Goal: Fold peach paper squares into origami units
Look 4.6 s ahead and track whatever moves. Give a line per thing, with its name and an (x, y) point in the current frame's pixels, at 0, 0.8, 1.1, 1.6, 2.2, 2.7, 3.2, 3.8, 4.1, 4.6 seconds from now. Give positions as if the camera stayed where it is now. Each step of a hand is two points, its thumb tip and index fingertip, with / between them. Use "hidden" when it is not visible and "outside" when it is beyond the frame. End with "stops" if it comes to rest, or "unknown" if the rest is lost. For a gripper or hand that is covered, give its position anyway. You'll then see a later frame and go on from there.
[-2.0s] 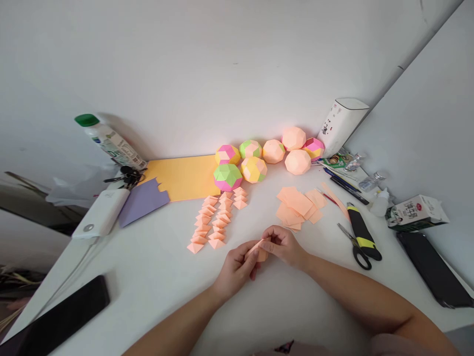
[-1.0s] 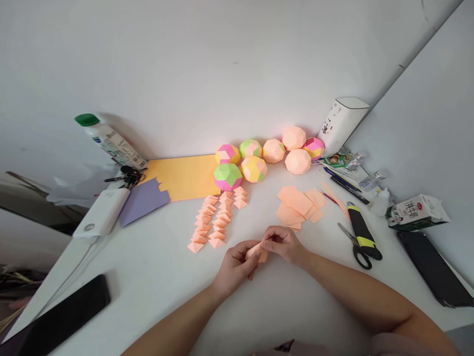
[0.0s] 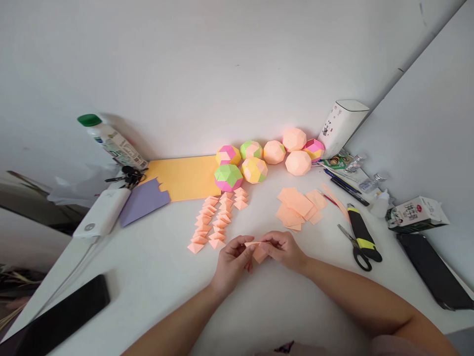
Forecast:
left hand: (254, 244)/(254, 240) (254, 243)/(252, 248) (245, 237)/(245, 245) (257, 245)/(255, 251) (256, 245)/(252, 247) (257, 246)/(252, 251) (247, 240)/(246, 246) (256, 248)/(254, 252) (255, 247)/(252, 253) (256, 250)/(251, 256)
right hand: (261, 244)/(259, 248) (262, 245)/(260, 249) (262, 242)/(262, 247) (262, 245)/(262, 250) (260, 247)/(254, 249) (260, 248)/(257, 253) (261, 245)/(261, 251) (262, 250)/(262, 256) (262, 247)/(263, 253) (266, 246)/(269, 251)

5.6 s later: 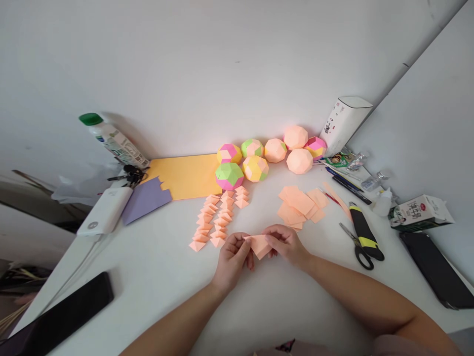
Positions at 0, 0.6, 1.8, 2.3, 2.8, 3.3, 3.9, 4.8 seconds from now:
left hand: (250, 238)/(250, 240) (246, 238)/(239, 239) (253, 247)/(257, 232) (254, 247)/(256, 233) (256, 246)/(262, 242) (257, 247)/(263, 247) (257, 248)/(264, 248) (257, 247)/(262, 251)
right hand: (266, 237)/(263, 237) (264, 242)/(261, 242) (262, 245)/(256, 234) (263, 243)/(268, 247) (263, 242)/(265, 239) (263, 241)/(264, 245) (264, 242)/(266, 245) (269, 233)/(267, 241)

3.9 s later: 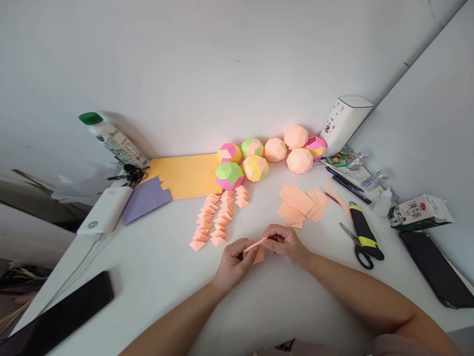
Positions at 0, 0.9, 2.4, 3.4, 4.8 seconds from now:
left hand: (257, 248)/(264, 248) (257, 247)/(262, 251) (258, 246)/(260, 252) (258, 246)/(256, 251) (248, 244)/(246, 251)
right hand: (264, 241)/(266, 244) (269, 233)/(267, 240) (262, 244)/(259, 248) (261, 245)/(259, 249) (268, 239)/(269, 240)

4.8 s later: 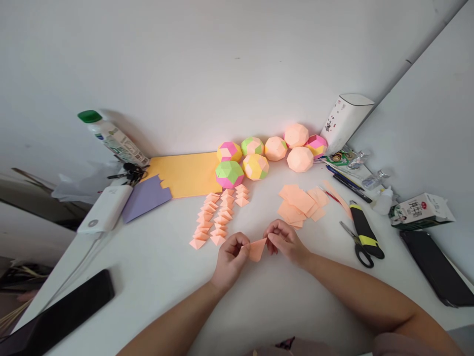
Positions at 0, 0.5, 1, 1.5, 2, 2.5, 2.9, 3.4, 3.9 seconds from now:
left hand: (248, 243)/(246, 250) (255, 245)/(252, 252) (249, 239)/(248, 244) (251, 240)/(249, 242) (249, 239)/(253, 242) (259, 247)/(263, 241) (261, 248)/(257, 245) (251, 242)/(247, 248) (258, 246)/(258, 248)
right hand: (268, 238)/(269, 239) (263, 244)/(266, 250) (263, 239)/(270, 244) (263, 243)/(273, 247) (261, 244)/(263, 250) (261, 245)/(259, 245) (260, 246)/(258, 247) (261, 247)/(264, 250) (261, 247)/(269, 249)

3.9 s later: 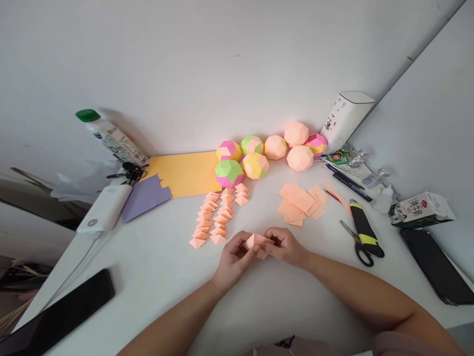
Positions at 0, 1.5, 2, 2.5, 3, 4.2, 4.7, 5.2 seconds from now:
left hand: (258, 245)/(258, 247) (256, 250)/(260, 241) (254, 250)/(259, 238) (258, 251)/(263, 239) (253, 247)/(260, 240) (255, 247)/(257, 231) (257, 246)/(265, 239) (258, 246)/(266, 246)
right hand: (261, 246)/(269, 248) (262, 244)/(269, 249) (261, 245)/(268, 248) (262, 242)/(268, 249) (270, 237)/(263, 247) (261, 244)/(265, 248) (262, 242)/(268, 244) (262, 241)/(264, 239)

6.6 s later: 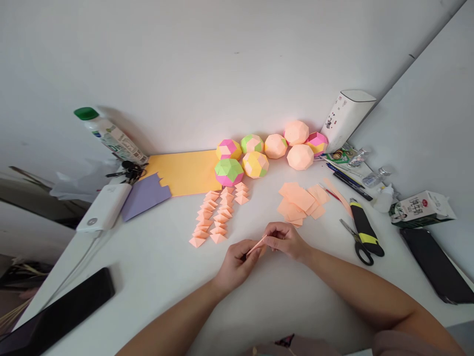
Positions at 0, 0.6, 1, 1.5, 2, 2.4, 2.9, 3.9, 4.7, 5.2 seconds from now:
left hand: (260, 248)/(261, 259) (260, 249)/(256, 265) (260, 249)/(254, 265) (260, 248)/(254, 263) (260, 248)/(260, 261) (257, 242)/(259, 249) (257, 241)/(258, 247) (257, 240)/(253, 253) stops

